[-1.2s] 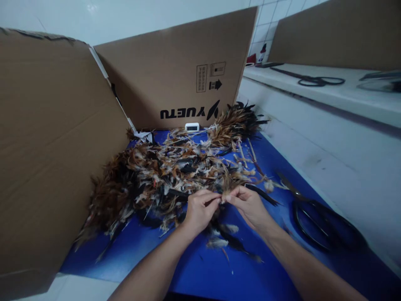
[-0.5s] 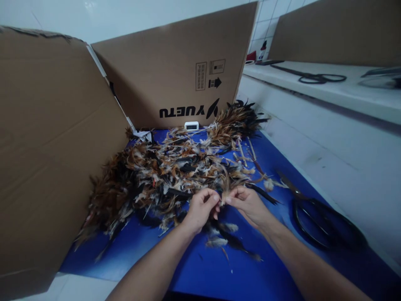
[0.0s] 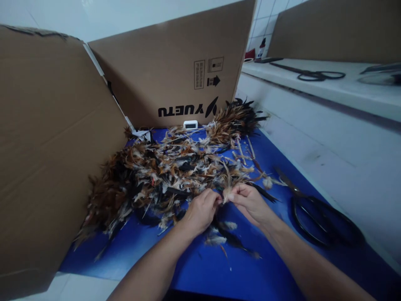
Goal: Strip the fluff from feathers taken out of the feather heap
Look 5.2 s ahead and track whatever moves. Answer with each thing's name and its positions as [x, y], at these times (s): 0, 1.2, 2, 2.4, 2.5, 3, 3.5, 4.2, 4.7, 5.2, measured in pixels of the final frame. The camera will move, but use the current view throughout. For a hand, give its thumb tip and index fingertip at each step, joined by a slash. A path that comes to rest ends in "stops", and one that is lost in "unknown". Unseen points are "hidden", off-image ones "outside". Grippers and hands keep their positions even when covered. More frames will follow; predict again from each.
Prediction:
tan feather tuft: [227, 186] [223, 191] [225, 195] [224, 200] [225, 201] [226, 203] [228, 204] [227, 207] [232, 207] [230, 209]
left hand: [218, 200]/[222, 203] [218, 195]/[215, 199] [223, 198]/[221, 202] [227, 203]/[219, 200] [227, 204]/[218, 200] [230, 207]/[219, 199] [228, 206]/[224, 204] [234, 210]/[228, 208] [231, 207]/[227, 208] [230, 205]/[225, 206]
right hand: [228, 196]/[235, 197] [223, 199]/[226, 201] [228, 198]/[232, 200] [227, 204]/[225, 200] [227, 206]/[222, 202] [226, 204]/[227, 208] [228, 195]/[230, 200] [229, 200]/[227, 206] [238, 190]/[232, 184] [230, 204]/[229, 209]

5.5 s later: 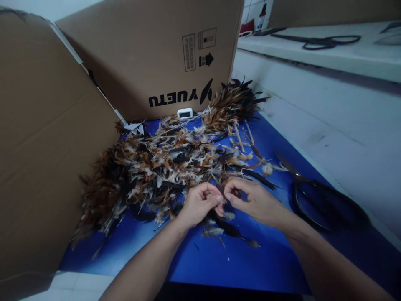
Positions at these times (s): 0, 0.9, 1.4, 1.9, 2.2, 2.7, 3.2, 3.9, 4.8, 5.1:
tan feather tuft: [226, 201] [223, 201] [225, 199] [235, 208] [235, 209] [234, 207] [235, 205] stops
left hand: [224, 196]/[220, 197] [224, 199]/[215, 195] [222, 196]/[212, 193] [220, 197]/[213, 194] [219, 198]/[215, 195] stops
right hand: [228, 195]/[228, 200] [226, 199]/[219, 195] [223, 195]/[221, 197] [222, 197]/[221, 202] [220, 198]/[222, 204] [224, 200]/[226, 205] [223, 197]/[224, 200] [222, 198]/[225, 203] [222, 196]/[223, 201] [226, 198]/[224, 199]

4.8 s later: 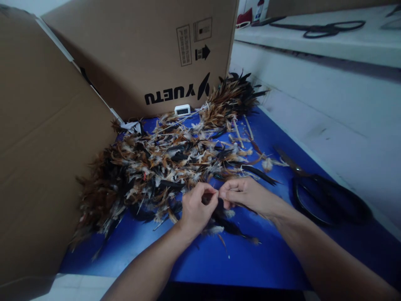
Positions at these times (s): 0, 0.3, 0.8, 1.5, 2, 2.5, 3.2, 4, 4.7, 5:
tan feather tuft: [237, 203] [237, 202] [235, 199] [236, 202] [234, 198] [223, 200] [212, 195] [213, 198] [225, 203] [227, 204]
left hand: [215, 194]/[215, 192] [216, 194]/[215, 193] [216, 192]/[213, 192] [214, 191]/[211, 190] [213, 191]/[217, 189] [212, 189]/[215, 187] [208, 183]/[207, 180] [208, 182]/[206, 179] [215, 188]/[214, 184] [215, 188]/[215, 184]
right hand: [221, 194]/[222, 199] [225, 196]/[223, 197] [227, 191]/[227, 194] [230, 187]/[229, 192] [229, 182]/[229, 189] [230, 182]/[230, 189] [226, 183]/[228, 190] [226, 187]/[228, 192] [222, 178]/[225, 185] [221, 180]/[223, 186]

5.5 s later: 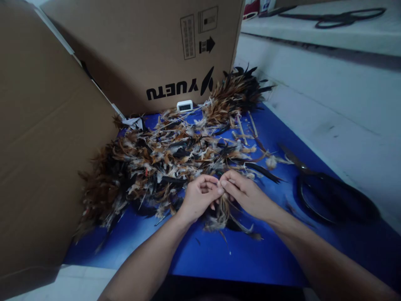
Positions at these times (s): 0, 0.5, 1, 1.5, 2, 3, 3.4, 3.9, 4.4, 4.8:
tan feather tuft: [224, 206] [227, 205] [229, 194] [230, 186] [216, 172] hidden hidden hidden hidden hidden
left hand: [226, 190]/[219, 183] [221, 186]/[219, 188] [218, 184]/[216, 182] [214, 181]/[217, 183] [202, 171]/[200, 179] [136, 161]/[132, 165] [139, 168]/[140, 170] [207, 248]/[212, 220] [187, 181]/[192, 170] [170, 162]/[172, 150]
right hand: [222, 181]/[222, 187] [226, 178]/[225, 183] [220, 189]/[222, 194] [224, 184]/[222, 187] [244, 160]/[234, 166] [236, 165]/[231, 171] [234, 167]/[234, 175] [223, 180]/[223, 174] [240, 164]/[237, 162] [257, 154]/[253, 153]

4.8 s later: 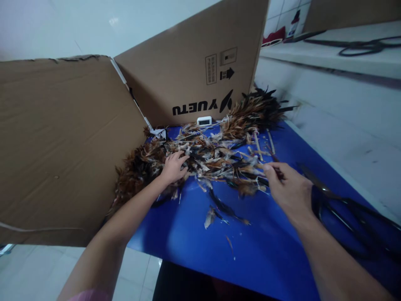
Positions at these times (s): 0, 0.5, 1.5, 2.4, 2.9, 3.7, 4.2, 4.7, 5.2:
left hand: [187, 167]/[190, 157] [247, 186]/[253, 166] [200, 174]/[202, 177] [225, 166]/[223, 167] [256, 169]/[252, 173] [237, 252]/[247, 223] [206, 191]/[213, 180] [201, 180]/[205, 177] [222, 217]/[219, 212]
right hand: [267, 168]/[265, 167] [287, 162]/[282, 161] [287, 162]/[280, 163] [271, 169]/[268, 169] [258, 169]/[254, 163] [269, 166]/[272, 170] [262, 185]/[262, 186] [270, 173]/[269, 176] [256, 178]/[254, 177]

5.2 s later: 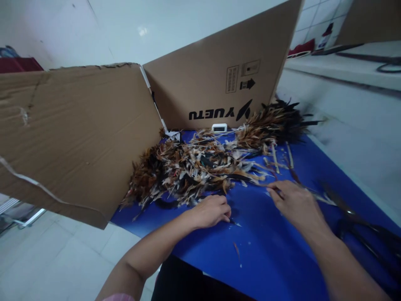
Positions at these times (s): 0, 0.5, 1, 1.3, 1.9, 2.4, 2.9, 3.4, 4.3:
left hand: [231, 222]/[228, 217] [247, 210]/[244, 210] [242, 207]/[242, 207] [242, 205]/[241, 205] [239, 200]/[245, 198] [240, 202]/[246, 202] [239, 201]/[245, 201] [244, 203]/[245, 195] [232, 188]/[234, 192]
right hand: [271, 189]/[268, 188] [272, 188]/[271, 188] [278, 186]/[276, 185] [283, 185]/[279, 184] [269, 173]/[267, 175] [273, 184]/[271, 184] [276, 180]/[275, 184] [255, 180]/[258, 187] [269, 178]/[265, 177]

